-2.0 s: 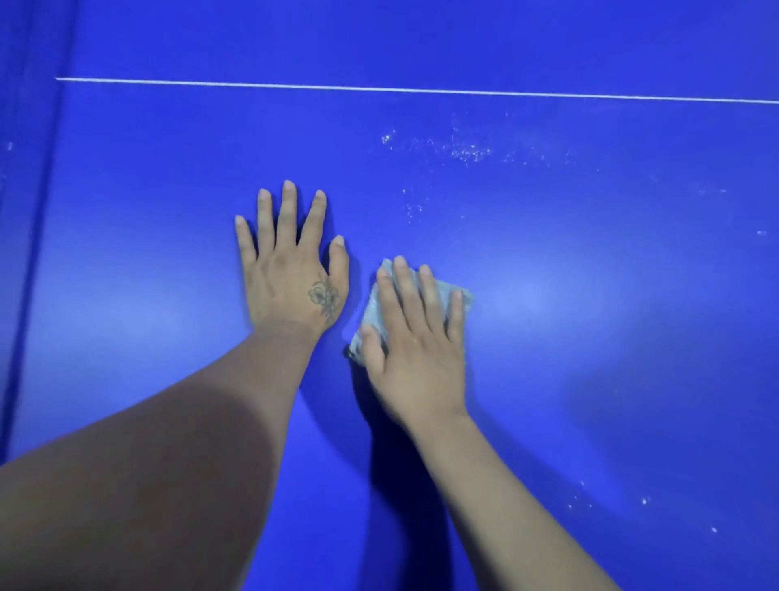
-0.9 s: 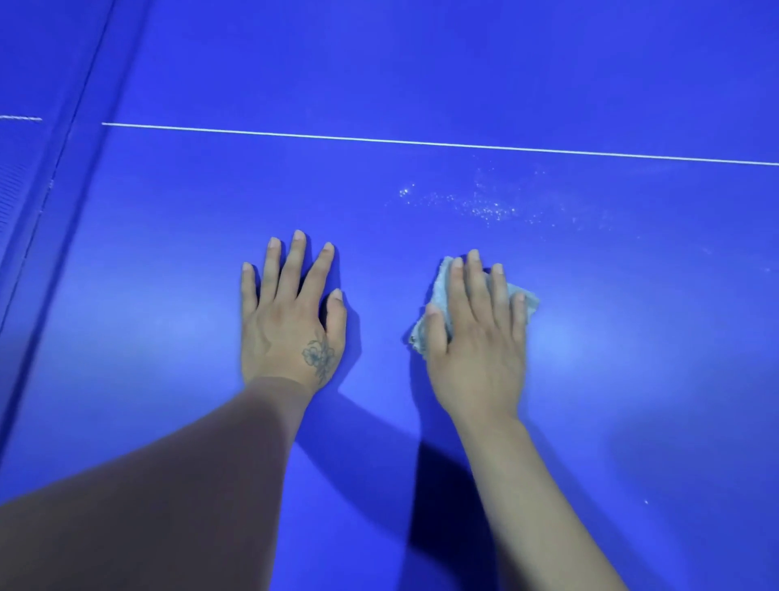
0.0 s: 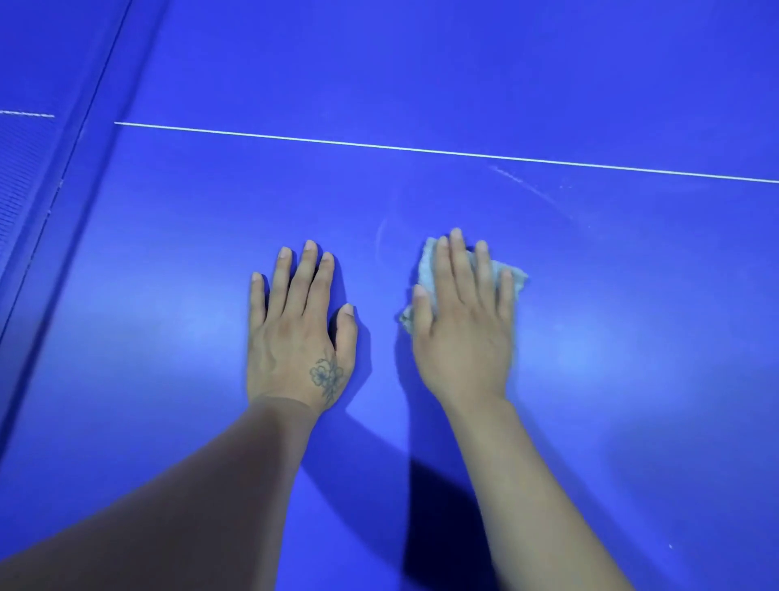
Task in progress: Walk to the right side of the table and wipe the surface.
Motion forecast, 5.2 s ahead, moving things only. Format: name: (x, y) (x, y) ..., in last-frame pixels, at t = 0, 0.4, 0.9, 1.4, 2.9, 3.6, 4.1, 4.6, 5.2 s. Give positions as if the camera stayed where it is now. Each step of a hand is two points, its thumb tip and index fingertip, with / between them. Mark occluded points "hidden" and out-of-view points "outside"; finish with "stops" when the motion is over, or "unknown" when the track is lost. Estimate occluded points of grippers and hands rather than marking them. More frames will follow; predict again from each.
light blue cleaning cloth: (463, 295) (508, 203) (416, 281) (591, 237) (480, 134) (375, 225) (577, 362) (677, 234) (526, 144)
left hand: (340, 305)/(318, 255) (339, 306)/(319, 256) (331, 309)/(320, 257) (329, 310)/(318, 256) (335, 311)/(320, 259) (328, 308)/(313, 286) (450, 293)/(424, 248) (490, 302)/(461, 247) (476, 298)/(443, 244)
right hand: (428, 290)/(453, 243) (491, 173)/(494, 158) (375, 274)/(394, 227) (561, 209)/(601, 186) (439, 112)/(474, 86) (331, 230)/(335, 191) (533, 349)/(567, 305) (661, 207)/(686, 178) (487, 133)/(500, 96)

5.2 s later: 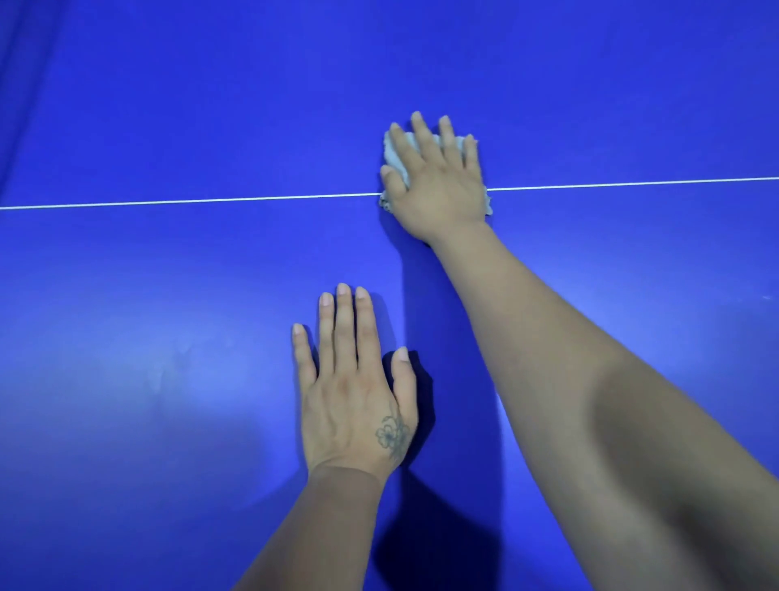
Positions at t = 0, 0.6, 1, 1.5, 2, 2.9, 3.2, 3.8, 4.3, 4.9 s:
light blue cleaning cloth: (435, 174) (537, 347) (622, 225) (509, 135) (467, 269) (599, 274) (519, 337) (665, 398) (545, 463) (631, 432)
left hand: (393, 350)/(352, 296) (389, 349)/(351, 298) (391, 349)/(354, 298) (391, 353)/(355, 302) (391, 351)/(356, 300) (409, 360)/(368, 297) (407, 366)/(369, 305) (466, 547)/(421, 466) (466, 547)/(428, 471) (452, 543)/(424, 469)
right hand: (391, 169)/(401, 129) (513, 333)/(523, 288) (608, 193)/(628, 172) (473, 122)/(465, 96) (423, 279)/(411, 243) (568, 248)/(592, 211) (474, 327)/(484, 276) (621, 377)/(647, 327) (501, 465)/(502, 399) (609, 415)/(618, 357)

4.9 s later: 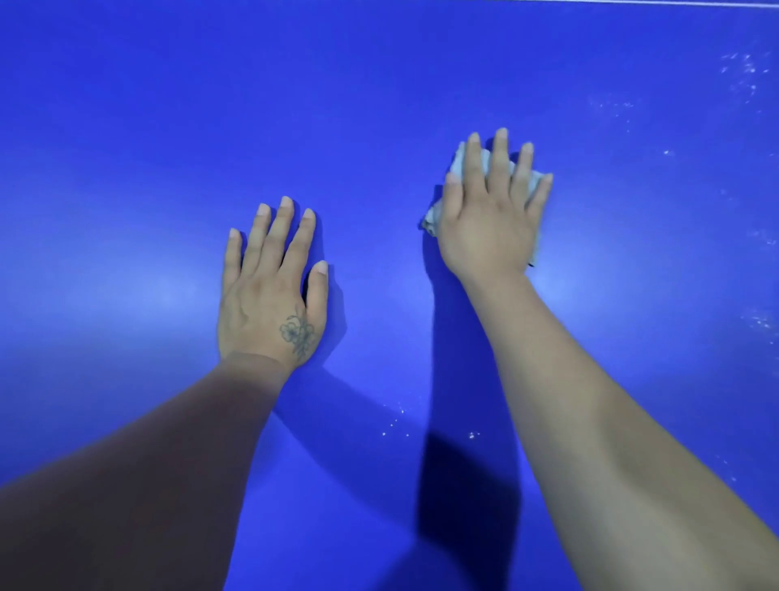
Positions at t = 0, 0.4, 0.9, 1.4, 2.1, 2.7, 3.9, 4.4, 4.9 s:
light blue cleaning cloth: (486, 202) (391, 286) (468, 245) (382, 399) (316, 383) (421, 419) (457, 455) (534, 526) (487, 387)
left hand: (314, 261)/(299, 210) (306, 259)/(302, 213) (279, 292)/(264, 243) (221, 384)/(195, 331) (218, 386)/(194, 331) (213, 393)/(194, 338) (367, 454)/(352, 389) (407, 363)/(384, 301) (407, 329)/(389, 271)
right hand: (461, 176)/(481, 138) (356, 278)/(359, 230) (439, 228)/(452, 181) (340, 399)/(339, 342) (273, 382)/(281, 325) (389, 412)/(408, 352) (426, 441)/(448, 384) (505, 502)/(532, 446) (455, 367)/(483, 316)

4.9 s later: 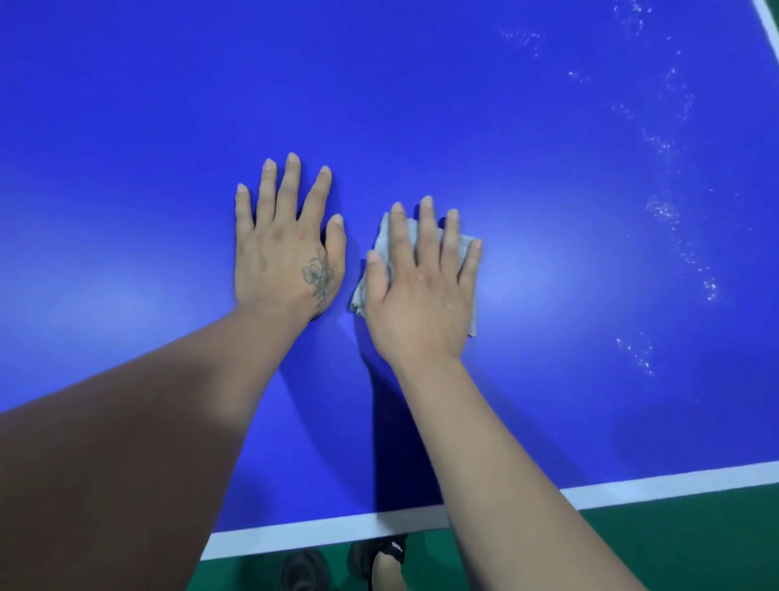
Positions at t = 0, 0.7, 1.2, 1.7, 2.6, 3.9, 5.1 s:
light blue cleaning cloth: (416, 274) (469, 208) (397, 208) (441, 127) (425, 62) (371, 36) (504, 94)
left hand: (333, 215)/(315, 164) (333, 211)/(315, 166) (322, 219)/(315, 166) (297, 136)/(288, 103) (289, 51)/(269, 16) (286, 48)/(271, 17) (410, 39)/outside
right hand: (382, 252)/(408, 206) (437, 183)/(466, 146) (364, 196)/(371, 153) (417, 108)/(436, 76) (397, 45)/(429, 21) (343, 38)/outside (479, 90)/(500, 59)

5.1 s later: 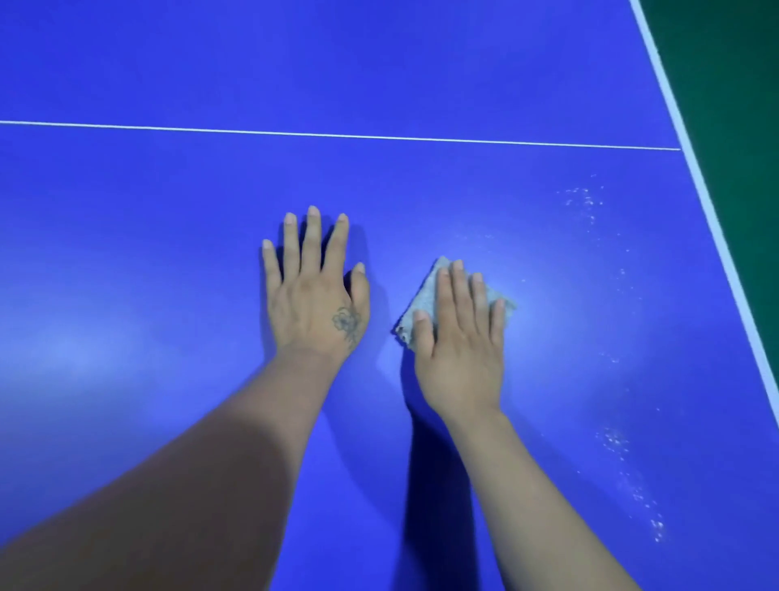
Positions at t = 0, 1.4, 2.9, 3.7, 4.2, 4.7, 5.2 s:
light blue cleaning cloth: (454, 316) (444, 176) (570, 371) (527, 446) (481, 351) (570, 472) (480, 480)
left hand: (355, 266)/(334, 217) (358, 267)/(337, 223) (365, 283)/(334, 240) (386, 429)/(361, 374) (383, 426)/(360, 372) (388, 435)/(361, 380) (384, 511)/(363, 452)
right hand: (428, 314)/(451, 273) (417, 169)/(441, 133) (544, 366)/(568, 325) (495, 446)/(517, 393) (450, 350)/(480, 305) (543, 471)/(565, 418) (446, 487)/(477, 428)

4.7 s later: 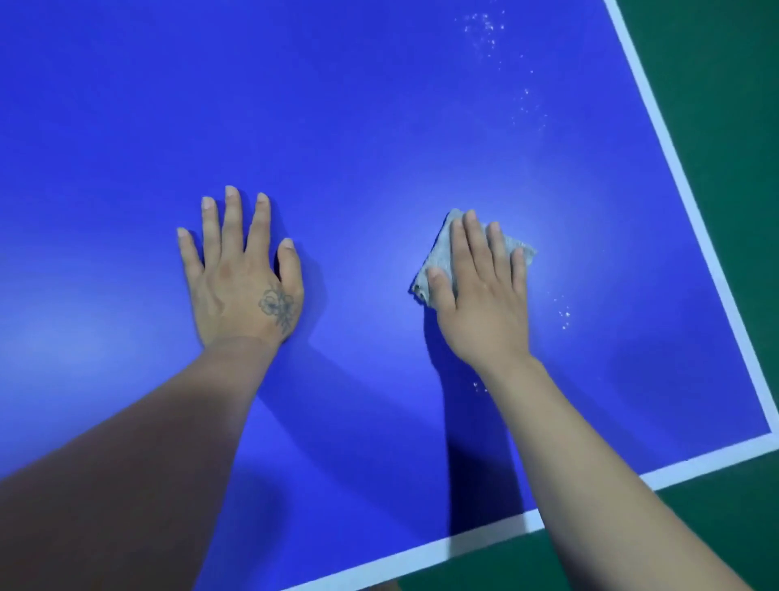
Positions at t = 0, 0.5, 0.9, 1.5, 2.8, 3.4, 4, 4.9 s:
light blue cleaning cloth: (472, 269) (382, 282) (438, 398) (400, 377) (553, 442) (513, 282) (572, 271) (558, 301)
left hand: (281, 241)/(251, 197) (275, 298)/(256, 257) (313, 394)/(287, 339) (302, 394)/(287, 339) (421, 331)/(405, 286) (437, 301)/(417, 251) (424, 293)/(398, 252) (417, 290)/(391, 247)
right hand: (443, 269)/(465, 223) (346, 288)/(372, 233) (403, 402)/(419, 343) (364, 377)/(394, 320) (520, 449)/(530, 388) (493, 282)/(493, 237) (551, 268)/(551, 226) (522, 319)/(535, 259)

